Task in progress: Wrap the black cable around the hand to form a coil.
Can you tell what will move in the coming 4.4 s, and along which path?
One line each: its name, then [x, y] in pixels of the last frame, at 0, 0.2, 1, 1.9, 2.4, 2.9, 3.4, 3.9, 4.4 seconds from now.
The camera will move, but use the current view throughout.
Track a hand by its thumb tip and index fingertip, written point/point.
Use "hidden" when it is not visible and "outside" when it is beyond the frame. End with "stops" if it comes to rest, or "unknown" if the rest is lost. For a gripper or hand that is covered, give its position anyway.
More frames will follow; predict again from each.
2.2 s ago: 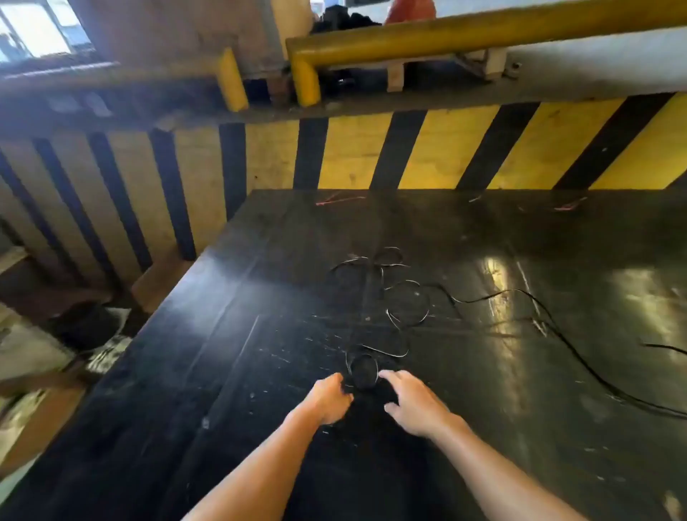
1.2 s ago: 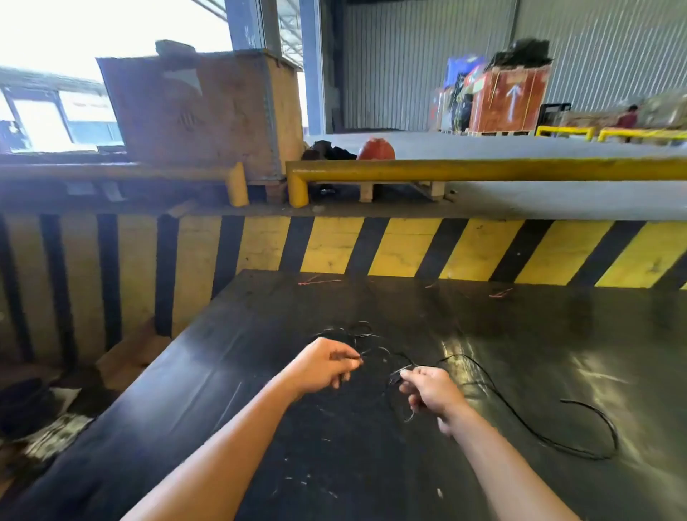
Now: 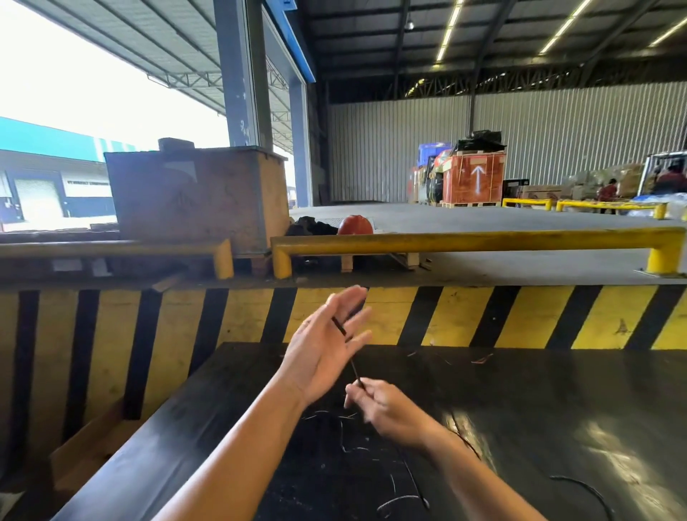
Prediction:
black cable: [386, 435] [385, 428] [391, 423] [393, 351] [343, 323] [370, 324] [331, 376] [342, 297] [356, 304]
left hand: [339, 299]/[365, 295] [315, 298]/[331, 290] [322, 329]/[323, 330] [343, 341]/[358, 350] [349, 274]/[365, 266] [369, 269]/[408, 268] [355, 349]/[364, 375] [365, 283]/[369, 305] [353, 256]/[394, 254]
right hand: [345, 385]/[348, 407] [374, 394]/[385, 415] [378, 382]/[387, 395] [407, 318]/[411, 323] [350, 410]/[364, 434] [380, 361]/[373, 378] [405, 333]/[412, 342] [331, 430]/[347, 442] [390, 336]/[391, 363]

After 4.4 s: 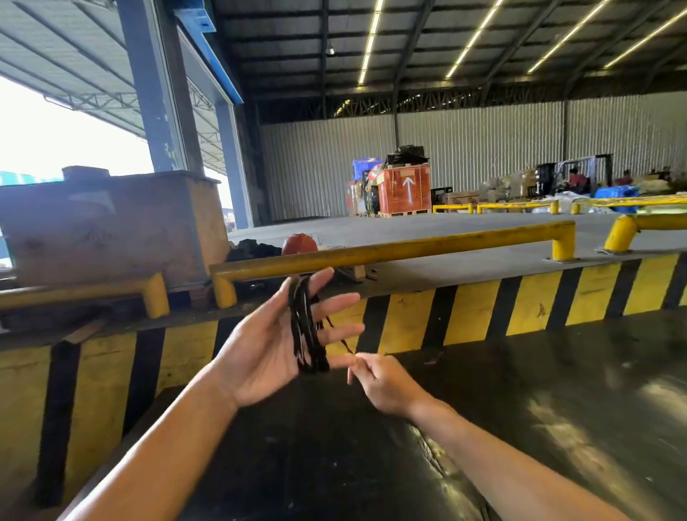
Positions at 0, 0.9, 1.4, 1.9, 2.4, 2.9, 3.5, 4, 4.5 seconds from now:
black cable: [307, 328] [275, 316] [259, 426] [291, 312] [309, 390] [297, 379] [335, 387] [324, 377] [332, 417]
left hand: [297, 282]/[339, 276] [260, 272]/[297, 260] [288, 398]/[298, 417] [286, 277]/[311, 269] [316, 348]/[354, 354] [305, 351]/[320, 365] [330, 346]/[343, 377] [300, 315]/[313, 358] [345, 334]/[337, 370]
right hand: [345, 356]/[349, 383] [315, 383]/[334, 429] [357, 312]/[366, 324] [309, 428]/[328, 455] [358, 327]/[367, 347] [317, 411]/[334, 423] [360, 347]/[338, 354] [349, 358]/[337, 359] [347, 394]/[336, 366]

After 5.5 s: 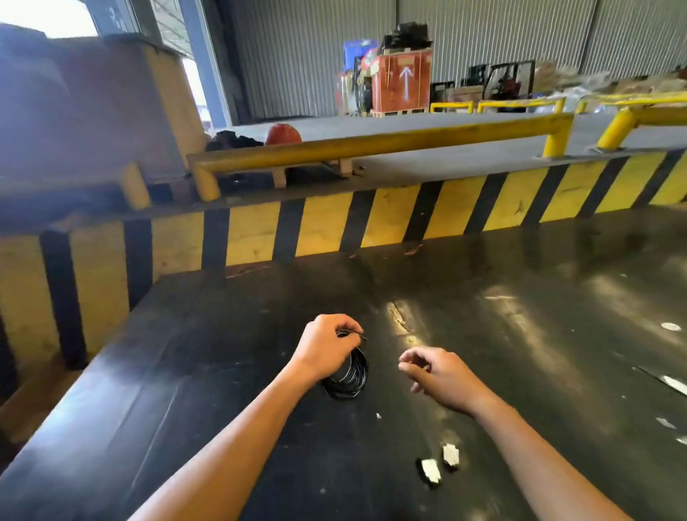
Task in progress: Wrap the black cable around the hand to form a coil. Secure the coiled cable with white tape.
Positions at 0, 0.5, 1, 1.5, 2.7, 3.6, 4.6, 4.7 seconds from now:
black cable: [346, 371] [352, 431] [352, 367] [365, 299] [390, 251] [400, 246] [417, 258] [418, 260]
piece of white tape: [430, 471] [426, 478] [402, 348] [411, 263] [476, 204] [442, 233] stops
left hand: [354, 335]/[362, 337] [374, 405]/[383, 395] [367, 341]/[371, 345] [394, 269]/[397, 268] [390, 208]/[399, 216] [399, 201]/[406, 214] [415, 215]/[423, 222] [419, 217]/[424, 225]
right hand: [399, 366]/[398, 368] [431, 471]/[423, 462] [403, 351]/[397, 340] [405, 260]/[395, 259] [458, 216]/[453, 216] [421, 237]/[420, 241] [423, 244]/[423, 238] [426, 242]/[425, 236]

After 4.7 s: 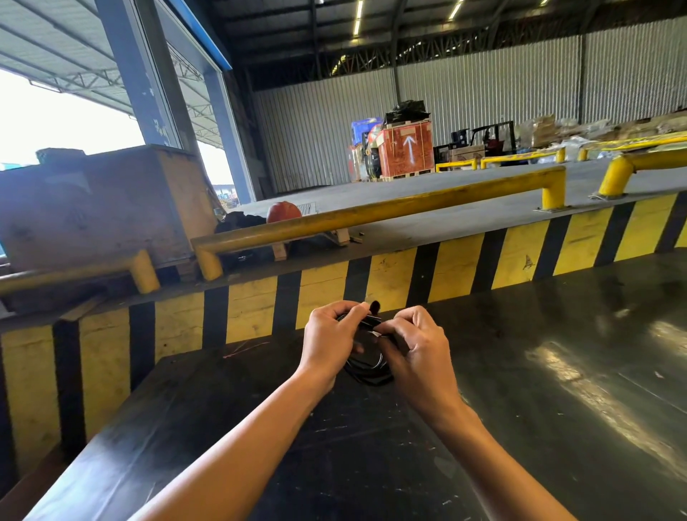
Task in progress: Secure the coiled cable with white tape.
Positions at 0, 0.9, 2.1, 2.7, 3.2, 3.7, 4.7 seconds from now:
black cable: [368, 352] [368, 353] [381, 377] [343, 489] [354, 421] [362, 397] [362, 368]
piece of white tape: [377, 332] [381, 328] [401, 357] [358, 489] [373, 420] [384, 395] [381, 369]
piece of white tape: hidden hidden hidden outside [395, 381] [377, 360] [403, 319]
left hand: [366, 303]/[373, 311] [369, 309]/[371, 316] [386, 373]/[376, 358] [353, 473]/[343, 435] [367, 387]/[374, 380] [375, 358]/[386, 365] [380, 333]/[389, 347]
right hand: [374, 332]/[374, 325] [382, 329]/[386, 334] [402, 349]/[392, 357] outside [398, 382]/[397, 369] [384, 356]/[386, 346] [412, 319]/[421, 300]

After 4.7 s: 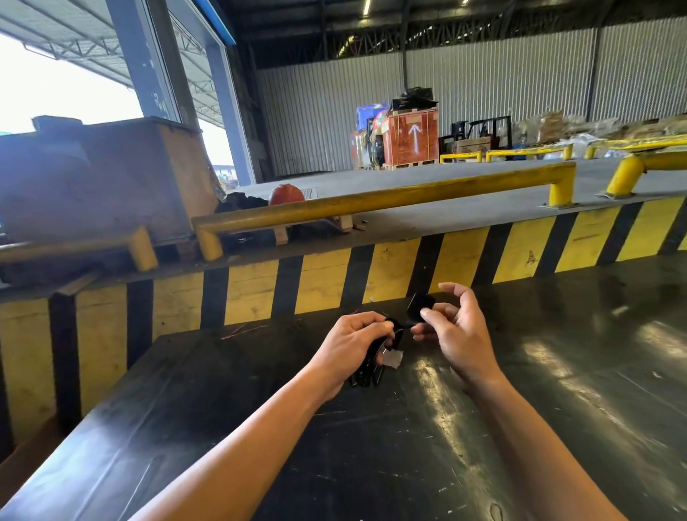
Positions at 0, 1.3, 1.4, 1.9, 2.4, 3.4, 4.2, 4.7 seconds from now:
black cable: [372, 356] [376, 340] [389, 319] [378, 309] [392, 326] [398, 359] [391, 419] [371, 480]
piece of white tape: [392, 358] [406, 355] [414, 343] [397, 330] [395, 349] [389, 389] [379, 448] [347, 474]
piece of white tape: [420, 307] hidden hidden [420, 311] [416, 319] [408, 337] [401, 389] [396, 480]
left hand: [392, 321]/[401, 335] [399, 290]/[390, 296] [397, 317]/[389, 299] [374, 309]/[377, 302] [396, 324]/[393, 308] [389, 351]/[381, 288] [384, 415]/[374, 370] [354, 488]/[351, 472]
right hand: [424, 308]/[434, 289] [400, 318]/[410, 335] [414, 307]/[418, 320] [417, 308]/[415, 303] [398, 312]/[396, 317] [407, 333]/[408, 334] [400, 383]/[400, 362] [402, 489]/[401, 478]

